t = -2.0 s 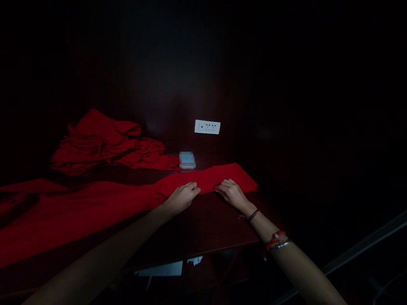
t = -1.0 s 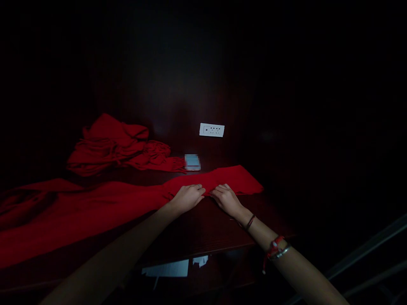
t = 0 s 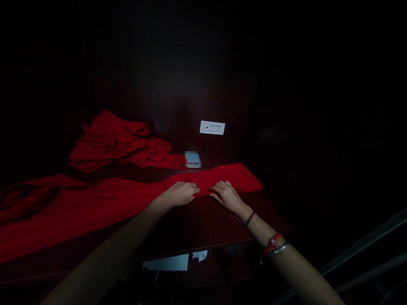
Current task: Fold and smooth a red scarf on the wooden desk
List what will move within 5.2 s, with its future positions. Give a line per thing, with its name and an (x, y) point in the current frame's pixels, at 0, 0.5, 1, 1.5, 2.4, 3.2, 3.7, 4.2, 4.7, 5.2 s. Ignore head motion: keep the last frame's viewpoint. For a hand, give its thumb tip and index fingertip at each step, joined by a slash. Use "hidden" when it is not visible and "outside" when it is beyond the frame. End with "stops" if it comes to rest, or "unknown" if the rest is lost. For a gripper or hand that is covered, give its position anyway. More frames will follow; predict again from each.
long red fringed scarf: (143, 195) (145, 193) (142, 191) (163, 190) (164, 187) (152, 178) (160, 180) (158, 183) stops
left hand: (193, 196)/(196, 195) (196, 198)/(200, 190) (194, 180)/(196, 175) (194, 169)/(192, 173) (188, 165)/(189, 163) (208, 162)/(208, 164) (212, 168)/(215, 165) (229, 198)/(228, 184) (229, 201)/(230, 186) (213, 192)/(213, 182)
right hand: (212, 195)/(210, 190) (228, 196)/(227, 180) (226, 196)/(225, 182) (225, 166)/(220, 167) (225, 165)/(224, 164) (225, 165)/(223, 165) (225, 165)/(224, 164) (226, 175)/(224, 168) (234, 176)/(235, 171) (236, 182)/(237, 175)

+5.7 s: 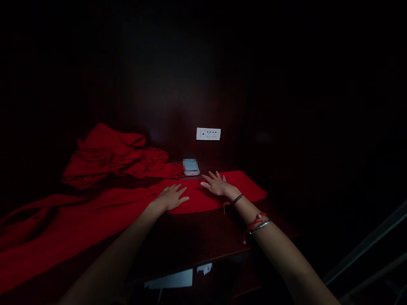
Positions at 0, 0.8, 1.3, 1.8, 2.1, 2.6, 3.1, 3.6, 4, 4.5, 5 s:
left hand: (189, 198)/(186, 188) (183, 201)/(187, 202) (186, 197)/(187, 194) (187, 199)/(189, 200) (188, 199)/(188, 199) (194, 200)/(193, 197) (194, 197)/(192, 198) (192, 196)/(189, 198) (189, 194)/(187, 195) (184, 191)/(186, 189) (184, 190)/(184, 189)
right hand: (202, 183)/(204, 176) (201, 209)/(194, 194) (203, 195)/(201, 196) (202, 198)/(200, 195) unknown

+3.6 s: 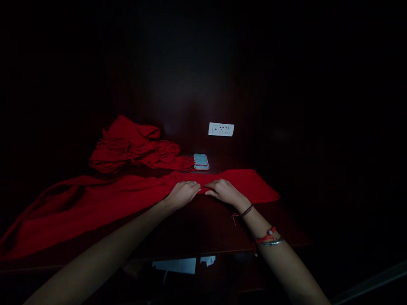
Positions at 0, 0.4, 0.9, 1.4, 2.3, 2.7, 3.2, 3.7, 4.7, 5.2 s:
left hand: (200, 190)/(197, 191) (197, 188)/(195, 188) (192, 184)/(194, 182) (192, 183)/(193, 182) (193, 186)/(192, 184) stops
right hand: (206, 192)/(207, 189) (205, 191)/(206, 188) (204, 188)/(206, 187) (200, 189)/(203, 191) (201, 187)/(202, 185) (210, 182)/(211, 185) (207, 183)/(209, 186) (205, 182)/(207, 185) (199, 189)/(199, 183) (201, 186)/(200, 183)

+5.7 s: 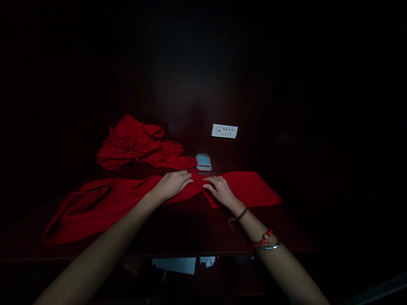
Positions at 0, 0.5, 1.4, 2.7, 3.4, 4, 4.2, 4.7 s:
long red fringed scarf: (149, 185) (151, 186) (146, 187) (153, 188) (154, 186) (167, 196) (165, 189) (170, 192)
left hand: (191, 180)/(188, 180) (193, 189)/(194, 181) (189, 183)/(189, 183) (195, 186)/(195, 186) (193, 186)/(193, 186) unknown
right hand: (204, 186)/(203, 182) (205, 186)/(203, 186) (208, 188)/(208, 189) (203, 188)/(203, 188) (207, 188)/(207, 187) (208, 200)/(209, 201) (207, 203)/(208, 205) (207, 204)/(207, 206)

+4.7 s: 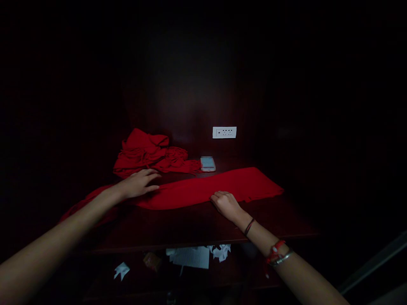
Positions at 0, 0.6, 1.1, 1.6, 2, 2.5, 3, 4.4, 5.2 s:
long red fringed scarf: (178, 192) (174, 195) (178, 194) (180, 196) (181, 195) (194, 189) (224, 188) (224, 196) (212, 193)
left hand: (155, 188)/(158, 180) (160, 188)/(155, 185) (189, 178)/(187, 182) (193, 181)/(190, 182) (195, 176)/(196, 175) (217, 158)/(219, 154) (246, 155)/(249, 152) (260, 171)/(261, 167) (238, 172)/(241, 167)
right hand: (213, 200)/(213, 202) (214, 199)/(215, 202) (211, 202)/(212, 204) (212, 204)/(213, 207) (210, 203)/(204, 198) (242, 177)/(234, 174) (276, 179)/(270, 174) (280, 186)/(272, 182) (262, 188)/(263, 183)

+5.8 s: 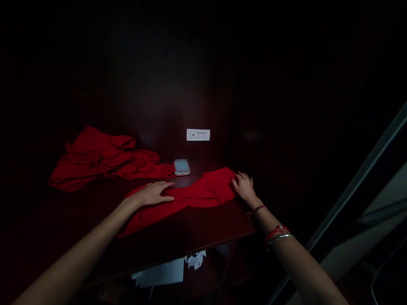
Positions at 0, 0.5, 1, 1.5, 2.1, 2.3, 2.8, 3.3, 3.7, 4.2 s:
right hand: (232, 179)/(233, 176) (197, 181)/(201, 173) (205, 177)/(205, 171) (189, 198)/(183, 188) (190, 195)/(185, 181) (190, 193)/(185, 182) (190, 193)/(186, 186) (191, 194)/(189, 184) (191, 198)/(188, 183) (191, 197)/(189, 184)

